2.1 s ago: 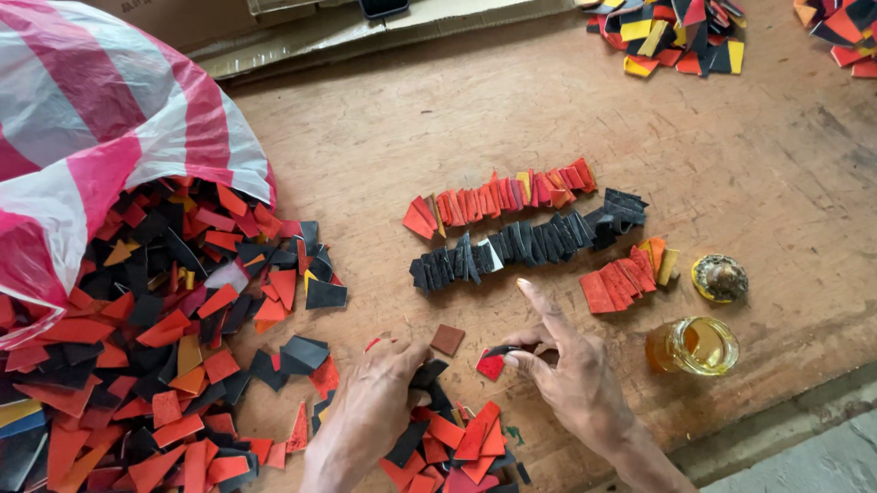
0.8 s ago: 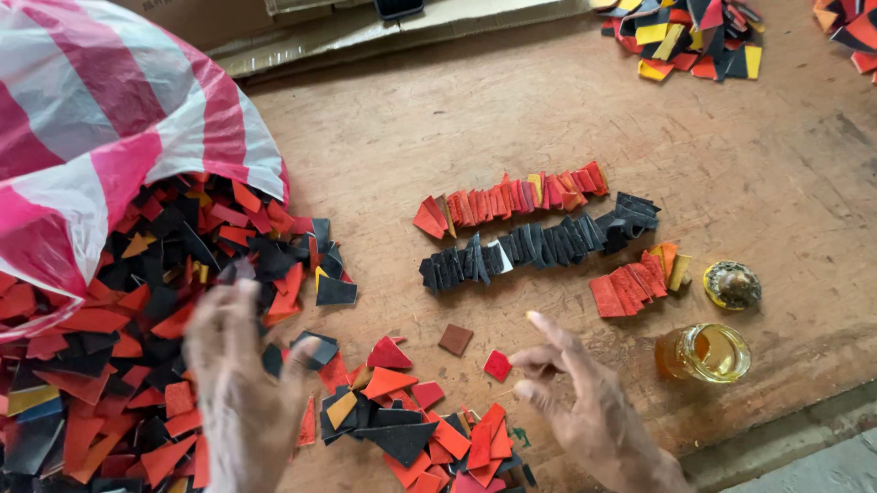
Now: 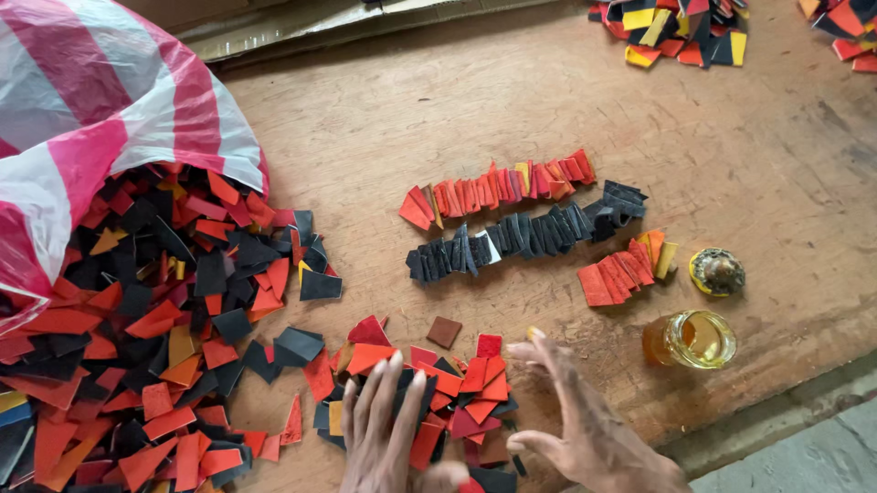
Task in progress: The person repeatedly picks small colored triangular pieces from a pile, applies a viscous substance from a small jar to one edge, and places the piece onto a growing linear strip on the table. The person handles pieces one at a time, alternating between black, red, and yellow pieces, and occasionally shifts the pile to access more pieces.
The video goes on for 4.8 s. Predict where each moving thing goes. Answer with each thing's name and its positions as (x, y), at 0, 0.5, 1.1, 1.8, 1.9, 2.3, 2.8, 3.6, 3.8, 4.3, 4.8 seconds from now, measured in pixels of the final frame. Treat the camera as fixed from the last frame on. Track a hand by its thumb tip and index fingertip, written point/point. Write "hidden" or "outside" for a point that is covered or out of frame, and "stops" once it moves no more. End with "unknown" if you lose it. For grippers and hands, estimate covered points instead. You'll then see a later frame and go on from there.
red flat piece: hidden hidden hidden (564, 353) (566, 352) (579, 364) (565, 368) (567, 385) (567, 380) (587, 339) (610, 291)
small pile of red and black pieces: (425, 397) (434, 402) (506, 411) stops
left hand: (463, 470)/(413, 381) (501, 439)/(463, 379) (480, 373)/(474, 359) (557, 368)/(549, 336) (561, 366)/(550, 334) (578, 380)/(569, 349) (563, 371)/(570, 352) (563, 377)/(571, 352) (563, 372)/(568, 343) (577, 349)/(572, 336) (589, 320)/(606, 313)
right hand: (511, 445)/(541, 333) (527, 445)/(554, 343) (708, 426)/(717, 350) (716, 423)/(724, 371) (720, 428)/(724, 376) (681, 464)/(704, 406) (598, 479)/(613, 376) (584, 455)/(608, 380) (572, 471)/(590, 411) (577, 487)/(562, 454) (599, 484)/(594, 427)

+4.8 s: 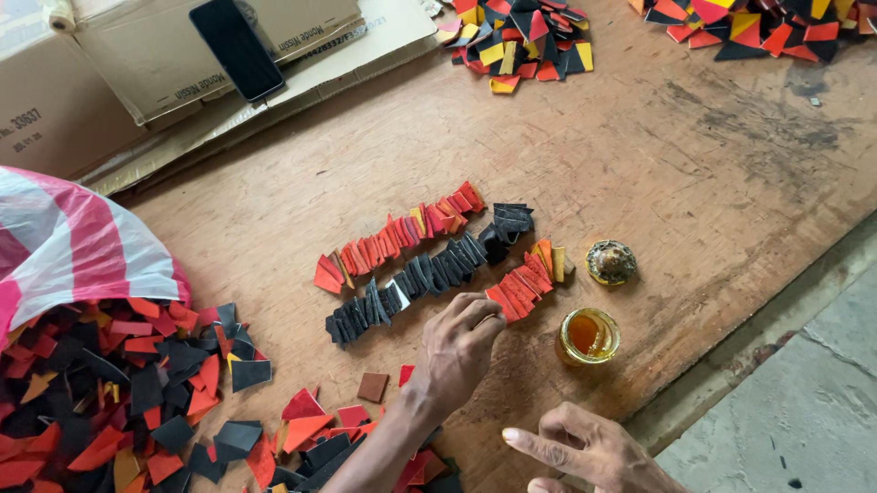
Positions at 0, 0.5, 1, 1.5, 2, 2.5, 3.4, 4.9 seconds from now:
red flat piece: hidden hidden (383, 412) (451, 375) (473, 393) (458, 385) (499, 307) (499, 307)
left hand: (491, 332)/(501, 322) (403, 383)/(409, 380) (426, 411)/(435, 401) (440, 392)/(439, 365) (461, 409)/(460, 382) (447, 397)/(447, 370) (467, 311)/(487, 304) (457, 393)/(463, 374)
right hand: (531, 490)/(510, 437) (544, 458)/(535, 404) (518, 469)/(504, 398) (492, 469)/(492, 374) (482, 448)/(482, 372) (490, 485)/(471, 446) (549, 458)/(535, 414) (539, 474)/(545, 394)

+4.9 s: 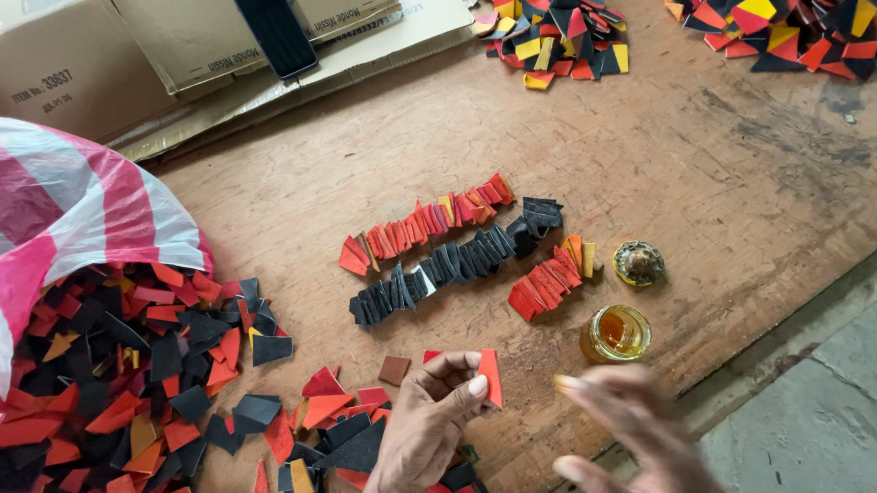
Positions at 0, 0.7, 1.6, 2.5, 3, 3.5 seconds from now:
red flat piece: (489, 377) (496, 388) (514, 309) stops
red flat piece: hidden hidden hidden (438, 400) (443, 385) (477, 403)
left hand: (479, 381)/(484, 364) (484, 388)/(496, 372) (499, 325)/(509, 315) (438, 420)/(430, 385) (447, 393)/(451, 381) (470, 397)/(463, 374)
right hand: (562, 464)/(574, 385) (517, 438)/(517, 368) (607, 411)/(634, 341) (551, 432)/(553, 362) (523, 448)/(517, 375) (500, 430)/(490, 370)

